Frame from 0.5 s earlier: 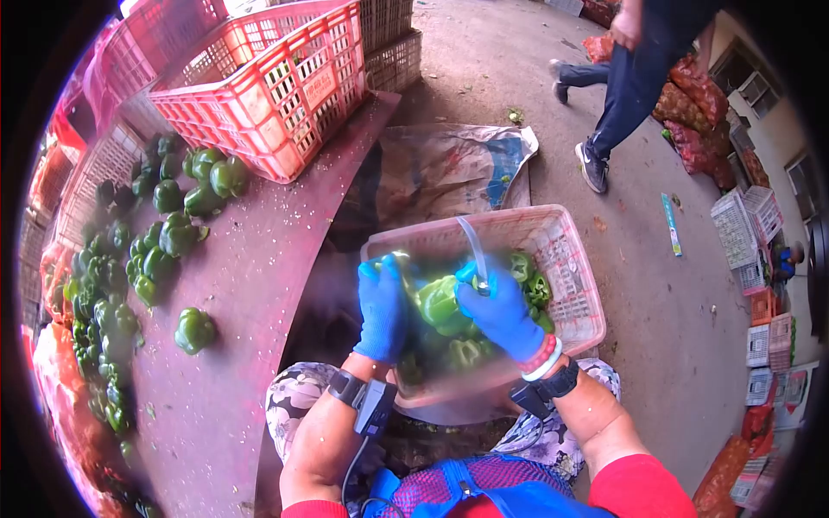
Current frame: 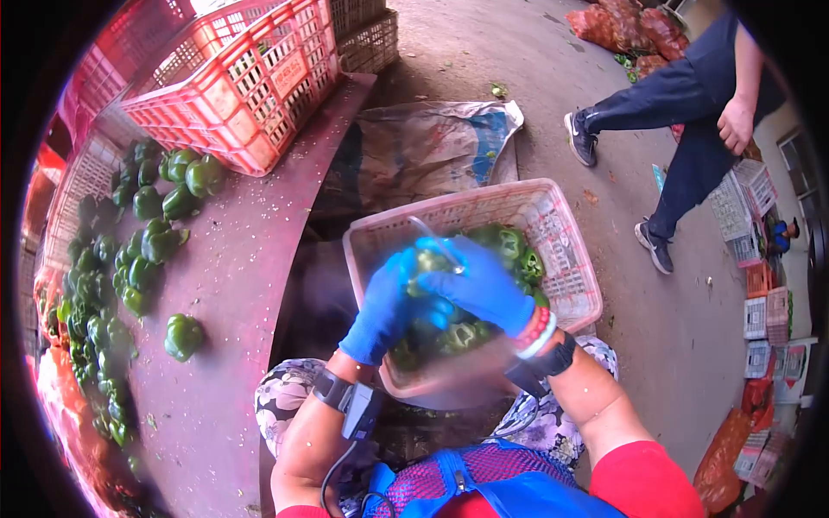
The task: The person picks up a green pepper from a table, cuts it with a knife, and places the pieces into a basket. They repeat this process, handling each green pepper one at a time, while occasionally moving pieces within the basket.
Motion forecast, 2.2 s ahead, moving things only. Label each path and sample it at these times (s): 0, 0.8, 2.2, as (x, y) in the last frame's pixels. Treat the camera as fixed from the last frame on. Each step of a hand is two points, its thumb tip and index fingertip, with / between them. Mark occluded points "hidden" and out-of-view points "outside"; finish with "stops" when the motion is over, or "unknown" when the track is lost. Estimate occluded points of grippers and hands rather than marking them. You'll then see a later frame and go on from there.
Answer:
knife with curved blade: (438, 243) (476, 228) (462, 248)
left hand: (420, 262)/(436, 259) (437, 291)/(429, 282) (420, 299)/(430, 295)
right hand: (429, 276)/(429, 254) (455, 237)/(449, 252) (445, 292)/(433, 282)

